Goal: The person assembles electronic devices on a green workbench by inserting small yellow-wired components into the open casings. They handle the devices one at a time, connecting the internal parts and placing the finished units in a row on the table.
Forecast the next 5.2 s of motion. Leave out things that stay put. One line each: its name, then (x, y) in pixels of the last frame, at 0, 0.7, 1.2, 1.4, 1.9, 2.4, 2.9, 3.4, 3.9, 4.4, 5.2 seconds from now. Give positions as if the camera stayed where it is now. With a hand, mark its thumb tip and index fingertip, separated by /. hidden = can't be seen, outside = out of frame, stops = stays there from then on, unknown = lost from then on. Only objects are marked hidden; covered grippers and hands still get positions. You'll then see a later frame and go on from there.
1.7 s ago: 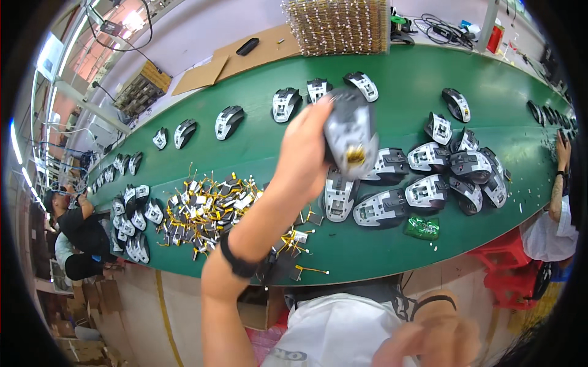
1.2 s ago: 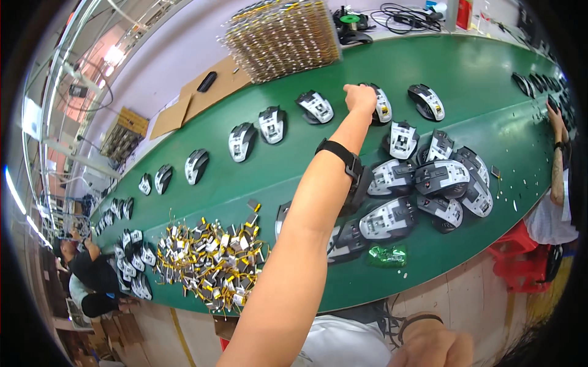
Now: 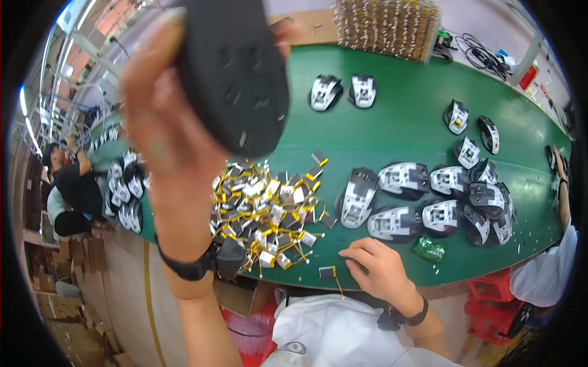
black and silver mouse casing: (231, 73) (249, 271) (310, 245) (319, 245) (305, 246) (305, 257) (310, 258) (314, 260) (310, 251) (309, 243) (311, 235)
small yellow-wired battery: (327, 272) (338, 287) (349, 272) (350, 267) (343, 269) (351, 269) (355, 271) (358, 271) (355, 268) (345, 265) (349, 252)
left hand: (125, 40)/outside (214, 275)/(240, 232) (310, 254)/(310, 219) (307, 257)/(318, 219) (298, 265)/(297, 217) (307, 280)/(298, 226) (310, 279)/(304, 224) (317, 284)/(307, 230) (302, 270)/(306, 221) (290, 253)/(305, 215) (281, 231)/(310, 209)
right hand: (353, 264)/(346, 253) (350, 287)/(346, 286) (347, 274)/(346, 276) (348, 270)/(350, 270) (340, 268)/(345, 269) (335, 269)/(343, 271) (337, 270)/(348, 272) (339, 272)/(349, 272) (339, 264)/(341, 263) (341, 273)/(339, 261) (342, 263)/(344, 252)

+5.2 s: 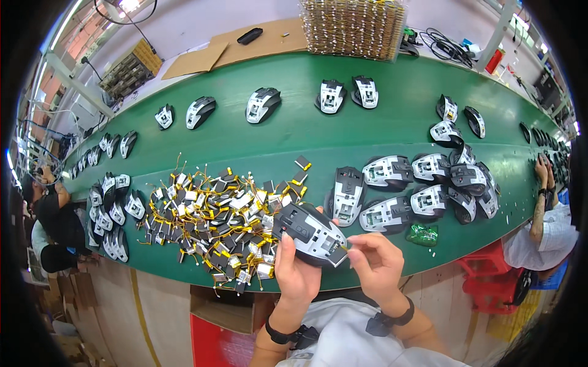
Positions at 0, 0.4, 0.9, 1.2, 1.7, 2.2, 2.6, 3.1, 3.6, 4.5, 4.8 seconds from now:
black and silver mouse casing: (311, 235) (314, 230) (314, 232) (313, 234) (328, 236) (320, 231) (318, 234) (314, 234) (323, 235) (332, 231) (332, 229)
small yellow-wired battery: (351, 246) (334, 277) (348, 237) (337, 244) (348, 252) (337, 243) (333, 246) (332, 246) (339, 247) (344, 238) (346, 241)
left hand: (282, 233)/(306, 209) (280, 226)/(308, 204) (283, 229)/(306, 206) (284, 225)/(311, 208) (313, 229)/(333, 214) (292, 224)/(320, 208) (285, 226)/(316, 209) (279, 230)/(305, 208) (290, 231)/(323, 212) (295, 222)/(327, 205) (298, 221)/(329, 204)
right hand: (344, 257)/(346, 247) (335, 279)/(337, 280) (352, 242)/(359, 232) (355, 259)/(344, 247) (352, 255)/(361, 241) (351, 260)/(340, 245) (360, 267)/(344, 258) (357, 269)/(340, 257) (363, 268)/(348, 261) (370, 262)/(352, 253) (370, 260)/(357, 247)

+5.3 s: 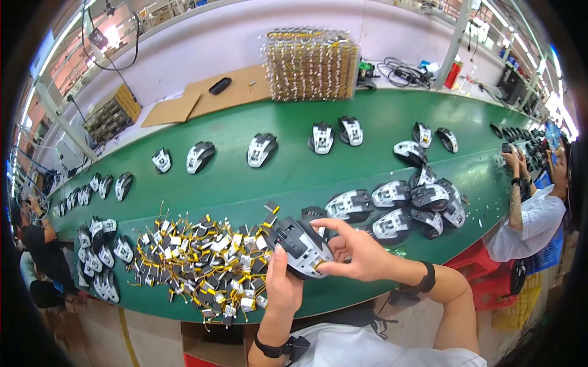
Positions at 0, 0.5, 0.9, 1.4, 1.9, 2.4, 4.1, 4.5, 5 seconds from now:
black and silver mouse casing: (300, 248) (386, 149) (400, 151) stops
black and silver mouse casing: (322, 138) (322, 138) (322, 138) (324, 136) (348, 167) (321, 270) stops
black and silver mouse casing: (350, 130) (350, 130) (350, 130) (350, 130) (355, 128) (379, 209) (369, 205) stops
black and silver mouse casing: (410, 153) (410, 153) (409, 152) (457, 184) stops
black and silver mouse casing: (262, 150) (262, 150) (262, 150) (262, 150) (262, 150) (262, 150) (265, 283) (282, 265) (280, 267)
small yellow-wired battery: (317, 262) (390, 157) (399, 159) (399, 159) (399, 159) (399, 159) hidden hidden hidden
left hand: (275, 248)/(296, 232) (298, 257)/(306, 237) (290, 241)/(296, 226) (346, 143)/(326, 123) (352, 180)/(349, 154) (336, 209)/(329, 196) (240, 288)/(253, 264) (271, 273)/(272, 241) (270, 278)/(266, 239)
right hand: (323, 271)/(313, 226) (383, 160)/(383, 134) (410, 163)/(412, 145) (456, 195)/(458, 176) (351, 131)/(357, 120) (393, 220)/(364, 194) (303, 249)/(302, 246) (319, 276)/(321, 268) (324, 279)/(324, 275)

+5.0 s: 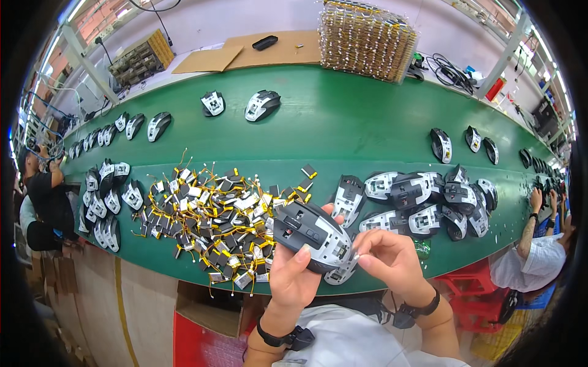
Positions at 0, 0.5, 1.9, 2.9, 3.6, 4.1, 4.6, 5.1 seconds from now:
black and silver mouse casing: (312, 237) (308, 251) (310, 251) (307, 258) (305, 256) (305, 243) (296, 251) (295, 242)
small yellow-wired battery: (356, 256) hidden hidden (339, 288) (334, 287) (353, 258) (329, 267) (318, 265)
left hand: (307, 248)/(305, 204) (268, 239)/(297, 208) (274, 238)/(305, 216) (271, 271)/(298, 206) (265, 270)/(294, 208) (266, 233)/(300, 201) (262, 272)/(272, 211) (258, 236)/(290, 202)
right hand: (359, 258)/(359, 254) (356, 280)/(345, 271) (346, 284)/(340, 275) (331, 282)/(318, 279) (332, 285)/(319, 282) (359, 260)/(348, 234) (336, 265)/(338, 263) (325, 275)/(327, 263)

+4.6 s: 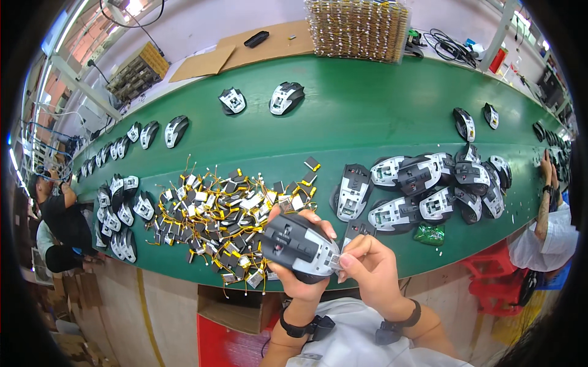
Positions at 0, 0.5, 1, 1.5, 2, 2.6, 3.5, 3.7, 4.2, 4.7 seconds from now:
black and silver mouse casing: (300, 248) (304, 239) (304, 238) (306, 240) (313, 241) (316, 241) (305, 236) (309, 224) (375, 92) (391, 115)
black and silver mouse casing: (287, 98) (287, 98) (287, 98) (287, 98) (287, 98) (287, 98) (287, 98) (287, 98) (287, 98) (279, 114)
small yellow-wired battery: (336, 262) (327, 261) (327, 255) (327, 250) (331, 255) (334, 258) (323, 254) (336, 236) (370, 182) (401, 123)
left hand: (265, 272)/(273, 209) (262, 236)/(291, 198) (265, 235)/(296, 197) (270, 232)/(298, 206) (275, 230)/(306, 201) (281, 228)/(313, 202) (274, 226)/(311, 195) (289, 232)/(294, 193) (314, 260)/(312, 225) (271, 256)/(266, 222)
right hand: (343, 260)/(345, 258) (333, 271)/(334, 259) (340, 273)/(341, 253) (342, 277)/(335, 253) (348, 273)/(338, 262) (348, 273)/(338, 268) (360, 260)/(356, 232) (324, 256)/(320, 195) (364, 92)/(375, 82) (294, 111)/(291, 97)

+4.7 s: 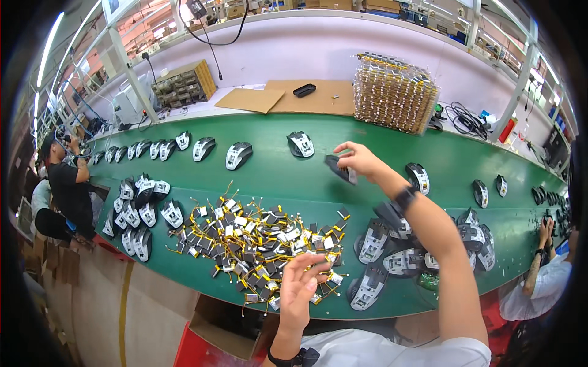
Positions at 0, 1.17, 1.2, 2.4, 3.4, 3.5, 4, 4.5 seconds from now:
black and silver mouse casing: (341, 169) (328, 278) (329, 277) (338, 267) (344, 271) (344, 270) (340, 269) (351, 268)
small yellow-wired battery: hidden (363, 264) (360, 268) (364, 255) hidden hidden hidden (365, 302)
left hand: (312, 279)/(307, 252) (299, 269)/(327, 252) (302, 268)/(328, 251) (303, 264)/(325, 242) (313, 265)/(340, 249) (313, 266)/(338, 249) (313, 270)/(332, 248) (314, 290)/(338, 246)
right hand: (338, 166)/(335, 154) (370, 249)/(368, 246) (369, 256)/(368, 252) (371, 240)/(367, 241) (367, 298)/(362, 287) (367, 296)/(363, 285) (366, 308)/(358, 293) (364, 301)/(358, 301)

